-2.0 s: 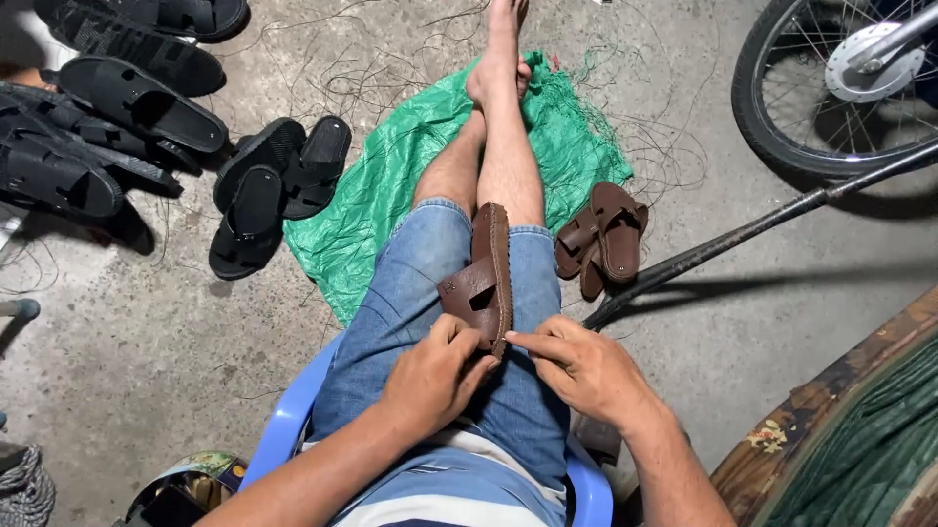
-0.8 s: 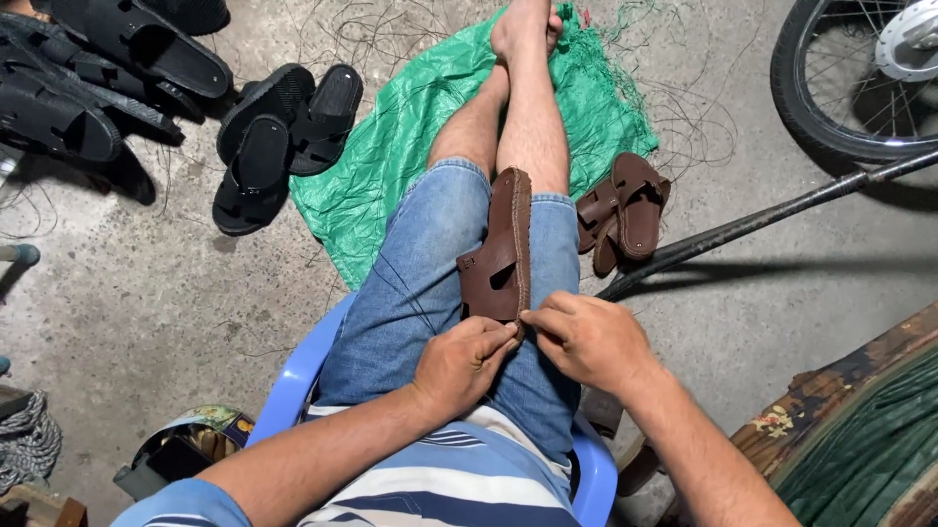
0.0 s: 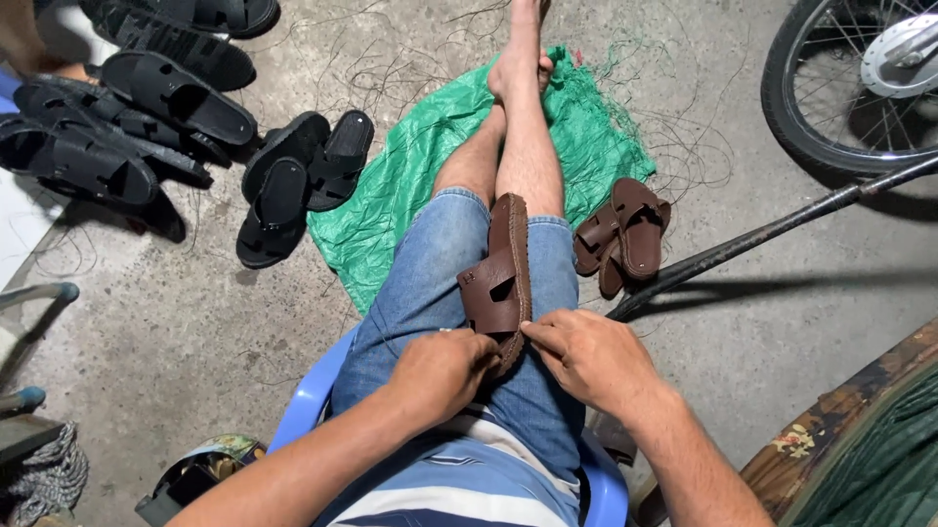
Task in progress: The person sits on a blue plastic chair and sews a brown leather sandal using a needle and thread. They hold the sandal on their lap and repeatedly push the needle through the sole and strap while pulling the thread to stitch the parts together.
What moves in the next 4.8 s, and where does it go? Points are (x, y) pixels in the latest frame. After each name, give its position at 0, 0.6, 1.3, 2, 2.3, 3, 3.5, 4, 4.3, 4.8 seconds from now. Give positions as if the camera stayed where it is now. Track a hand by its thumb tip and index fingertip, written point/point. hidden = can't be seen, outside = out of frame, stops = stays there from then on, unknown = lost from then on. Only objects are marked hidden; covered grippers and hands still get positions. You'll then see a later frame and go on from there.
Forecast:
brass-handled stitching awl: hidden hidden hidden (582, 345) (542, 361) (824, 314) (559, 343) (560, 352) (559, 348) (543, 341)
thin dark sewing thread: (405, 321) (399, 325) (469, 333) (536, 340) hidden hidden hidden (469, 344) hidden hidden
left hand: (490, 360)/(493, 353) (482, 340)/(490, 324) (503, 337)/(524, 310) (490, 350)/(485, 331) (483, 375)/(480, 341) (464, 344)/(467, 358) (477, 387)/(482, 399) (504, 360)/(488, 353) (488, 343)/(493, 350) (342, 310)/(331, 304)
right hand: (535, 346)/(526, 334) (543, 334)/(529, 329) (551, 351)/(538, 337) (557, 342)/(555, 349) (511, 358)/(504, 359) (904, 258)/(884, 271) (536, 336)/(533, 333) (529, 350)/(526, 346) (524, 338)/(521, 336) (588, 358)/(565, 333)

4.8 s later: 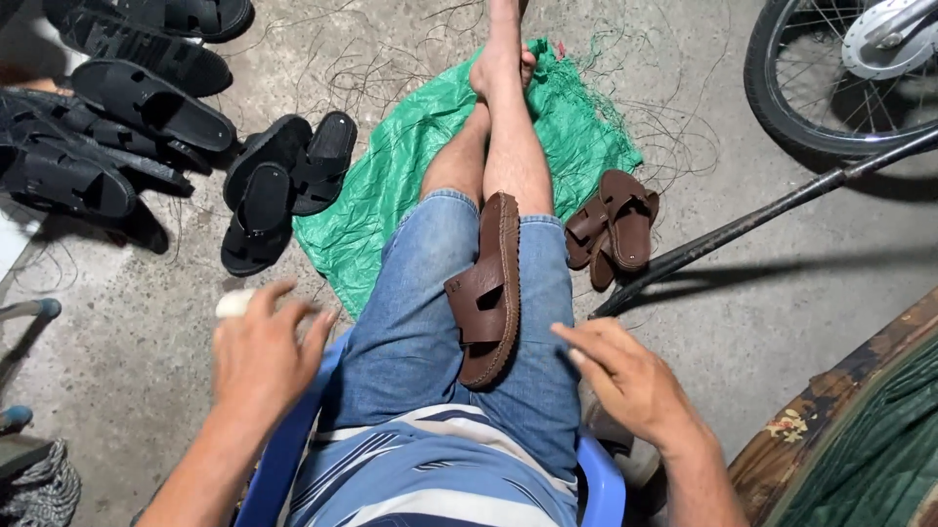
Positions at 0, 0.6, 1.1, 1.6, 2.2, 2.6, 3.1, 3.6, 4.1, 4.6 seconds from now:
brown leather sandal: (490, 290) (496, 273) (500, 266) (493, 289) (493, 285) (491, 279) (492, 267) (489, 267) (480, 265) (478, 275)
brass-handled stitching awl: (534, 341) (512, 333) hidden hidden hidden hidden (529, 322) (537, 327) (558, 328) (541, 337)
left hand: (328, 318)/(316, 313) (497, 319)/(504, 299) (507, 318)/(526, 292) (457, 377)/(466, 368) (482, 354)/(478, 340) (500, 357)/(478, 357) (516, 360)/(515, 313) (524, 341)/(530, 328) (506, 334)/(513, 320) (482, 358)/(486, 354)
right hand: (579, 356)/(556, 332) (546, 350)/(518, 335) (533, 357)/(516, 339) (534, 349)/(515, 327) (531, 341)/(512, 331) (527, 341)/(510, 333) (579, 354)/(533, 320) (594, 356)/(541, 322) (528, 336)/(526, 333) (514, 329)/(541, 347)

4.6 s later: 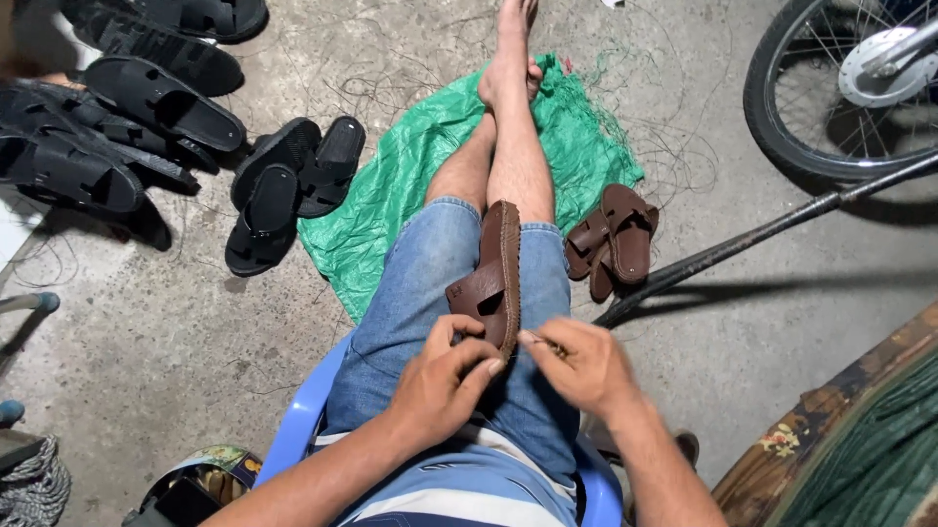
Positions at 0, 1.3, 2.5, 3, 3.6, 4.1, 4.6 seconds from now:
brown leather sandal: (491, 284) (493, 295) (453, 303) (445, 277) (492, 293) (495, 311) (499, 297)
brass-handled stitching awl: (551, 347) (549, 349) (807, 484) (529, 354) (550, 400) (525, 394) (516, 366)
left hand: (493, 366)/(496, 362) (484, 401)/(509, 415) (309, 315)/(305, 290) (438, 379)/(425, 309) (501, 409)/(487, 350) (483, 412)/(485, 353) (494, 398)/(500, 325)
right hand: (525, 339)/(550, 357) (527, 346)/(526, 343) (771, 454)/(795, 466) (499, 348)/(509, 316) (523, 402)/(521, 351) (559, 426)/(528, 393) (557, 387)/(521, 363)

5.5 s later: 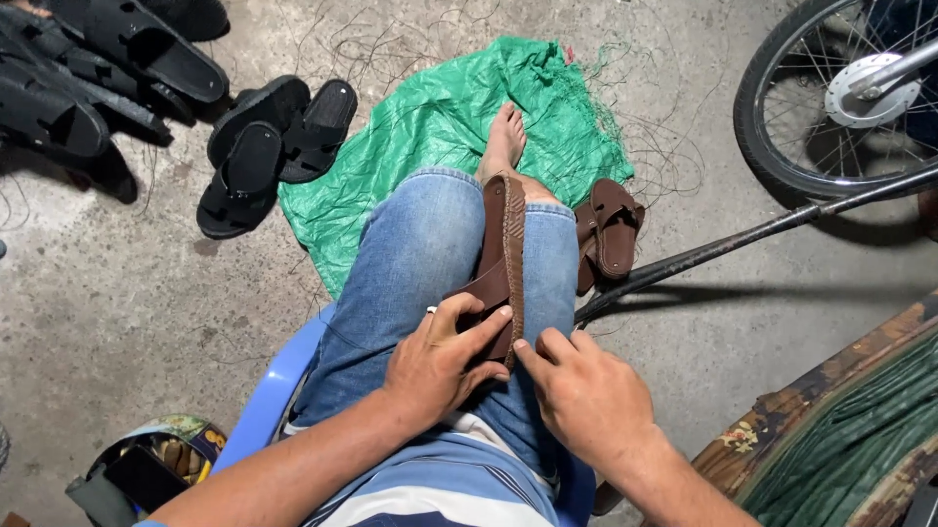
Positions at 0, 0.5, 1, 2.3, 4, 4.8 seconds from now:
brown leather sandal: (500, 271) (498, 267) (494, 281) (492, 288) (488, 295) (483, 299)
brass-handled stitching awl: hidden hidden hidden hidden (585, 353) (548, 367)
left hand: (507, 374)/(506, 312) (506, 373)/(499, 310) (490, 375)/(486, 307) (493, 361)/(463, 357) (454, 375)/(451, 359) (465, 376)/(466, 387)
right hand: (541, 381)/(521, 342) (529, 365)/(515, 344) (519, 359)/(515, 348) (528, 356)/(514, 336) (617, 361)/(618, 313) (512, 362)/(506, 354)

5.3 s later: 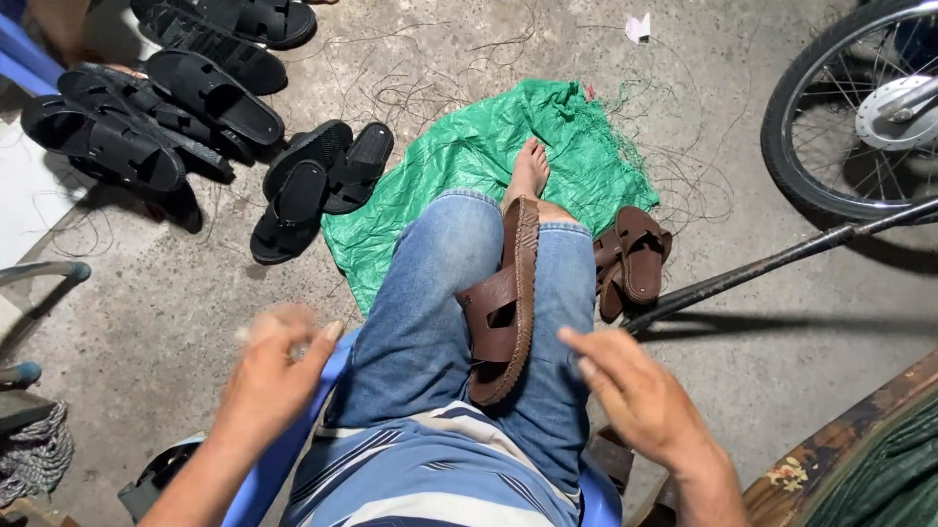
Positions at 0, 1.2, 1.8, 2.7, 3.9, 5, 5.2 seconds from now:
brown leather sandal: (503, 303) (514, 273) (517, 276) (504, 299) (508, 279) (504, 299) (501, 301)
brass-handled stitching awl: hidden hidden hidden hidden (605, 356) (568, 365) (560, 359)
left hand: (344, 340)/(347, 350) (515, 333)/(538, 307) (515, 337)/(537, 315) (480, 366)/(479, 356) (528, 363)/(531, 360) (461, 377)/(464, 371) (458, 388)/(463, 386)
right hand: (585, 372)/(562, 334) (534, 381)/(529, 348) (526, 364)/(534, 354) (544, 342)/(530, 344) (563, 378)/(550, 313) (549, 362)/(547, 331) (536, 355)/(539, 348)

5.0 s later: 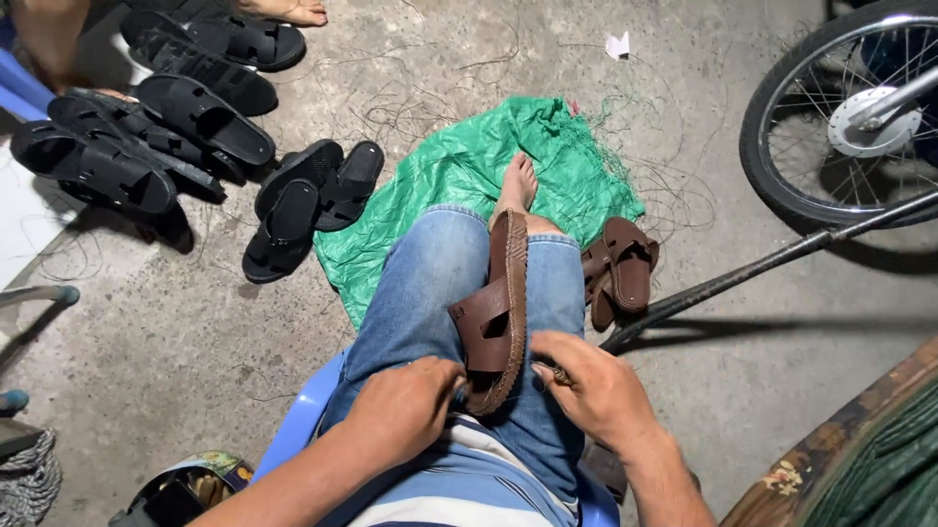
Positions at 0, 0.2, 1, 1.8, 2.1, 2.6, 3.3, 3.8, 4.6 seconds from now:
brown leather sandal: (494, 312) (492, 314) (490, 310) (493, 316) (500, 308) (507, 300) (511, 299) (499, 305) (495, 310)
brass-handled stitching awl: (558, 375) (550, 369) (555, 362) (531, 362) (522, 362) (525, 356) hidden hidden hidden
thin dark sewing thread: hidden hidden (457, 415) hidden hidden hidden (434, 337) hidden hidden
left hand: (454, 390)/(457, 384) (451, 401)/(457, 399) (450, 372)/(470, 394) (344, 366)/(344, 373) (481, 389)/(477, 320) (510, 393)/(514, 321) (518, 391)/(523, 326) (486, 395)/(486, 352) (482, 376)/(460, 368)
right hand: (540, 373)/(537, 342) (527, 366)/(529, 359) (524, 361)/(520, 356) (574, 397)/(560, 353) (550, 392)/(527, 359) (560, 383)/(526, 353) (546, 367)/(531, 352) (528, 366)/(525, 347) (536, 352)/(535, 347)

